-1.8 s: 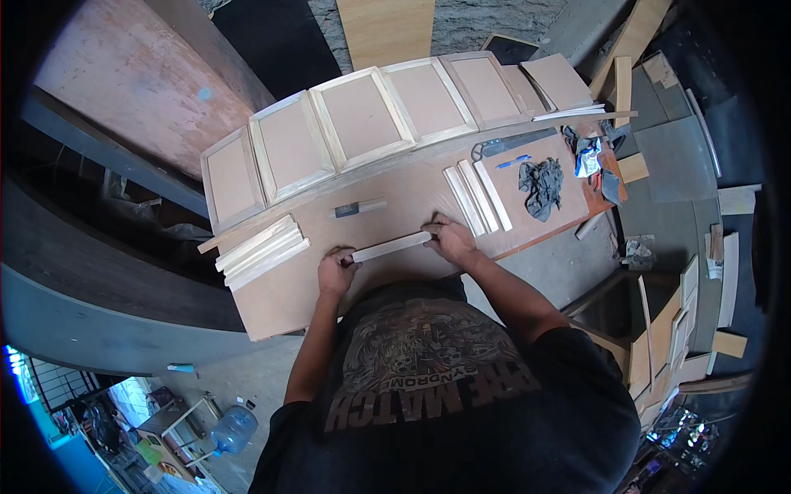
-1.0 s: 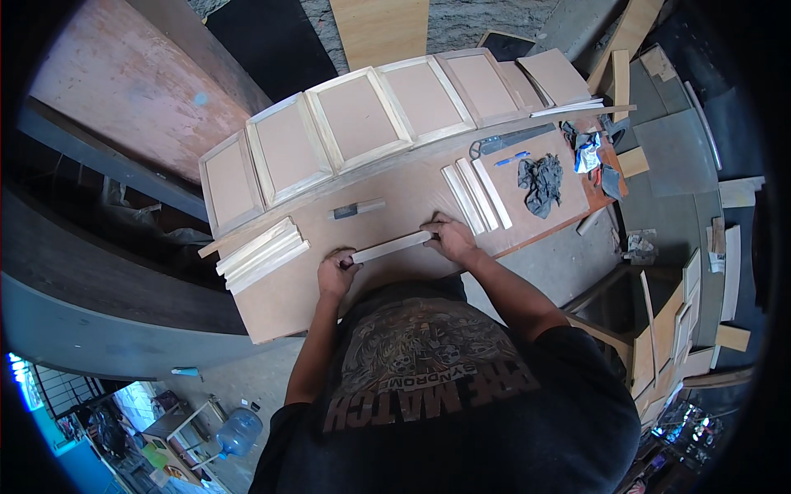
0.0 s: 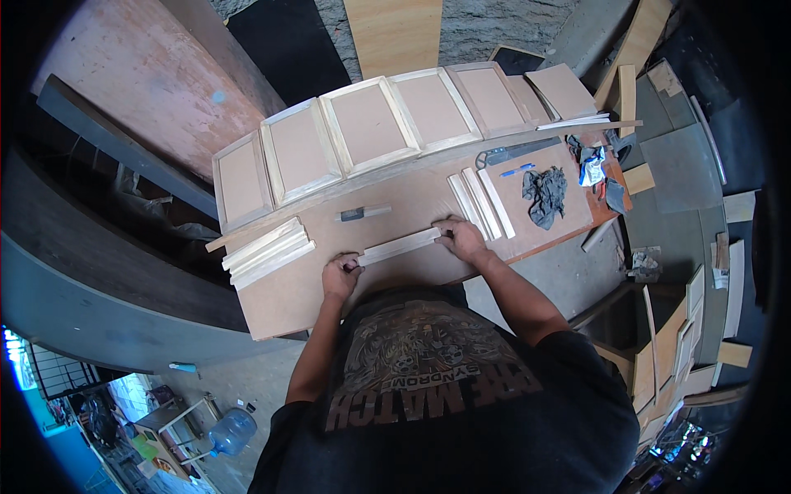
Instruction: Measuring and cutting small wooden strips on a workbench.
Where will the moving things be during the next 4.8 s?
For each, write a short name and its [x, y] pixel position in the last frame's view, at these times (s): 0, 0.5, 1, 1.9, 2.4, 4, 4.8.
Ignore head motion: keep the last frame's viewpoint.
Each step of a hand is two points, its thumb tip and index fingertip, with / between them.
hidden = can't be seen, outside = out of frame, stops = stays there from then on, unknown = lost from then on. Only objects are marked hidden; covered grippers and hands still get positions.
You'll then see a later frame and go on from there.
pair of short wooden strips: [399, 246] [398, 250] [392, 252] [394, 228] [418, 248] [438, 244] [440, 239]
left hand: [363, 268]/[357, 258] [365, 273]/[359, 259] [368, 270]/[363, 257] [367, 260]/[362, 244] [394, 215]/[424, 199] [387, 235]/[432, 178] [393, 224]/[435, 173]
right hand: [438, 241]/[435, 225] [437, 248]/[433, 233] [430, 248]/[425, 231] [419, 224]/[424, 196] [422, 225]/[418, 177] [434, 274]/[457, 237] [434, 271]/[457, 234]

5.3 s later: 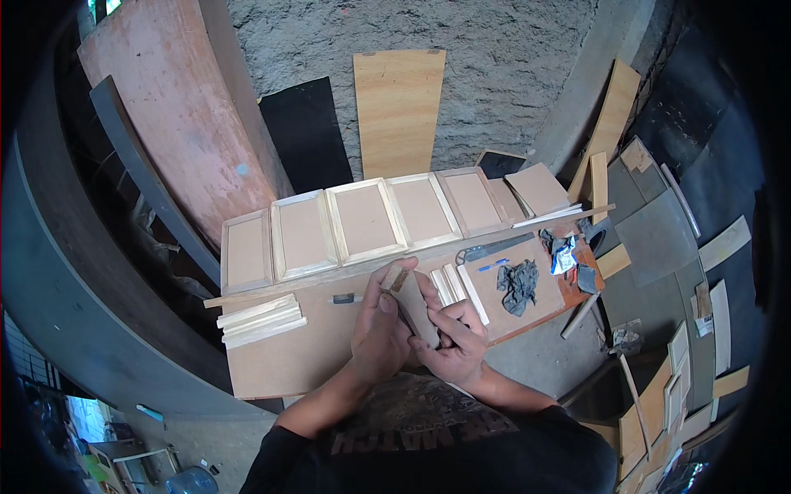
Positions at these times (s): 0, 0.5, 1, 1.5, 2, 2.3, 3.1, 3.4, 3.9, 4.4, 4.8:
pair of short wooden strips: [414, 309] [418, 316] [405, 299] [401, 298] [387, 294] [381, 294] [363, 289] stops
left hand: [381, 294]/[412, 258] [410, 327]/[416, 278] [396, 283]/[398, 253] [388, 273]/[392, 251] [354, 261]/[366, 240] [343, 263]/[355, 238] [308, 256]/[327, 231] stops
right hand: [410, 339]/[427, 306] [412, 342]/[425, 310] [408, 334]/[413, 296] [407, 332]/[410, 293] [400, 335]/[401, 292] [398, 338]/[399, 294] [408, 324]/[393, 322] [407, 326]/[394, 311] stops

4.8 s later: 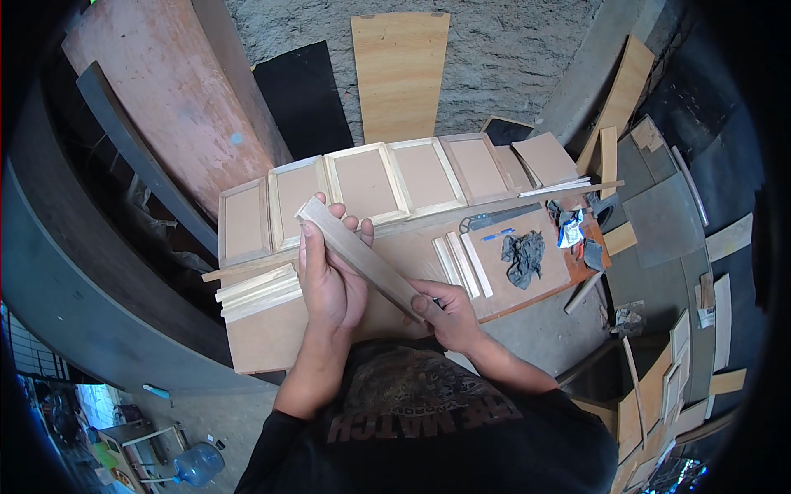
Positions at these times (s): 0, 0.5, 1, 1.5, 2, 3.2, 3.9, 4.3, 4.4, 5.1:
pair of short wooden strips: [363, 259] [362, 260] [349, 268] [348, 273] [348, 284] [393, 250] stops
black pen: [439, 304] [445, 300] [449, 293] [452, 290] [454, 294] [466, 310] stops
left hand: [297, 227]/[317, 196] [344, 236]/[364, 212] [360, 253]/[376, 251] [346, 263]/[366, 254] [363, 278]/[376, 268] [368, 256]/[335, 213] [356, 235]/[329, 206] stops
right hand: [408, 301]/[396, 278] [409, 301]/[406, 269] [406, 303]/[412, 256] [406, 298]/[416, 249] [410, 304]/[423, 254] [454, 263]/[440, 243] [457, 258]/[446, 243] [454, 260]/[443, 247] [451, 262]/[441, 248] [446, 266]/[440, 251]

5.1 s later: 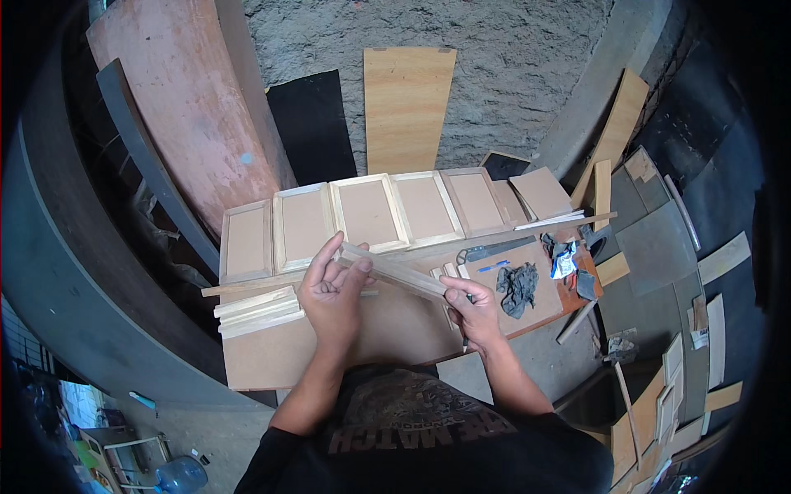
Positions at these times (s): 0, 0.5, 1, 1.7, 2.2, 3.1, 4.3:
pair of short wooden strips: [394, 272] [390, 273] [387, 274] [396, 261] [381, 244] [356, 285] [376, 337]
black pen: [465, 336] [462, 337] [456, 304] [452, 305] [459, 284] [433, 296] [419, 335]
left hand: [363, 261]/[338, 232] [357, 260]/[334, 234] [360, 254]/[341, 233] [380, 235]/[371, 215] [336, 212]/[324, 201] [308, 271]/[299, 255] [348, 344]/[348, 329]
right hand: [445, 293]/[439, 280] [439, 297]/[435, 285] [428, 303]/[424, 291] [425, 304]/[421, 288] [427, 293]/[430, 257] [407, 295]/[406, 272] [405, 340]/[407, 329]

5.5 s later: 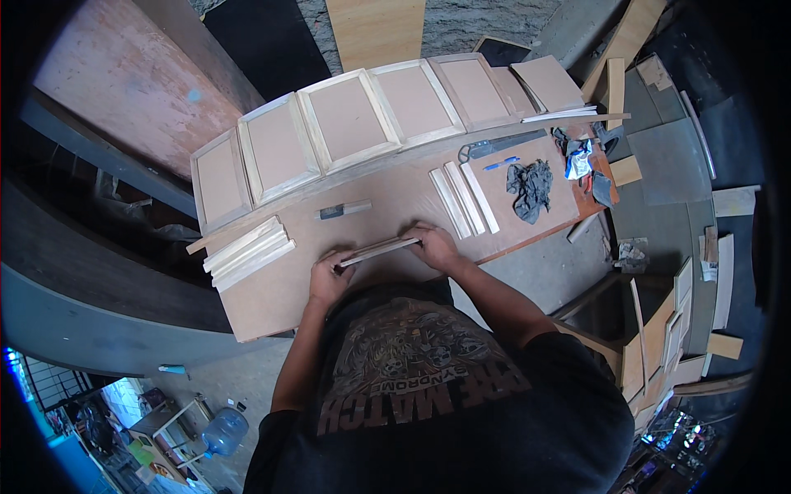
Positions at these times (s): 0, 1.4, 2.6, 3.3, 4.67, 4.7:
pair of short wooden strips: [378, 251] [375, 231] [380, 209] [388, 214] [385, 202] [385, 202]
black pen: hidden [441, 229] [479, 243] [482, 252] [486, 246] [486, 246]
left hand: [352, 265]/[353, 251] [331, 246]/[324, 227] [334, 223]/[316, 194] [343, 232]/[322, 192] [324, 215]/[304, 182] [323, 214]/[303, 182]
right hand: [410, 247]/[406, 237] [415, 236]/[410, 219] [446, 211]/[432, 197] [456, 217]/[440, 205] [462, 207]/[445, 190] [462, 206]/[445, 189]

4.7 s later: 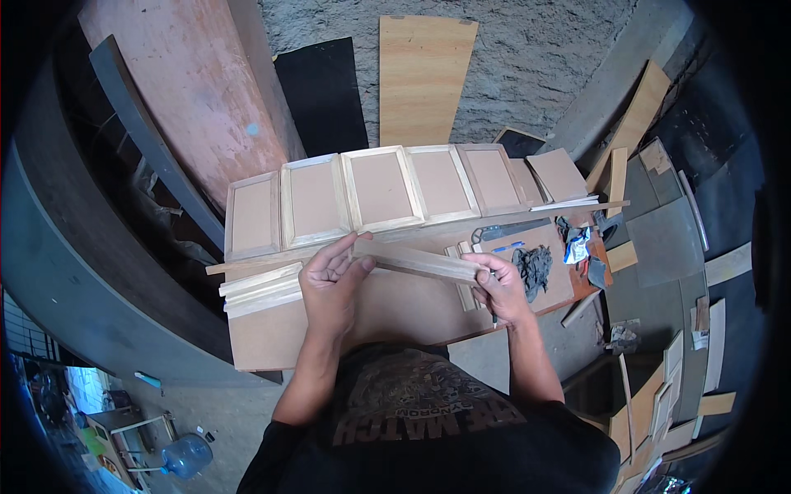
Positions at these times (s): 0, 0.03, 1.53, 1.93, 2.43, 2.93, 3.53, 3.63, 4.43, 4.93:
pair of short wooden strips: [417, 262] [416, 261] [398, 260] [404, 255] [417, 258] [420, 260] [397, 272] [395, 271] [393, 293] [390, 318]
black pen: [492, 309] [492, 308] [486, 281] [484, 312] [479, 309] [476, 312] [468, 319] [468, 321] [457, 296] [439, 313]
left hand: [366, 263]/[355, 232] [365, 262]/[354, 232] [326, 254]/[319, 234] [346, 256]/[332, 234] [378, 266]/[361, 238] [382, 269]/[368, 242] [354, 275]/[343, 256] [351, 275]/[340, 257] [358, 304]/[356, 287] [361, 329]/[360, 317]
right hand: [477, 273]/[463, 260] [477, 273]/[463, 259] [456, 285]/[452, 250] [468, 261]/[455, 246] [472, 258]/[455, 246] [471, 260]/[453, 250] [452, 265]/[435, 267] [450, 267]/[434, 268] [434, 288]/[427, 285] [422, 311]/[421, 305]

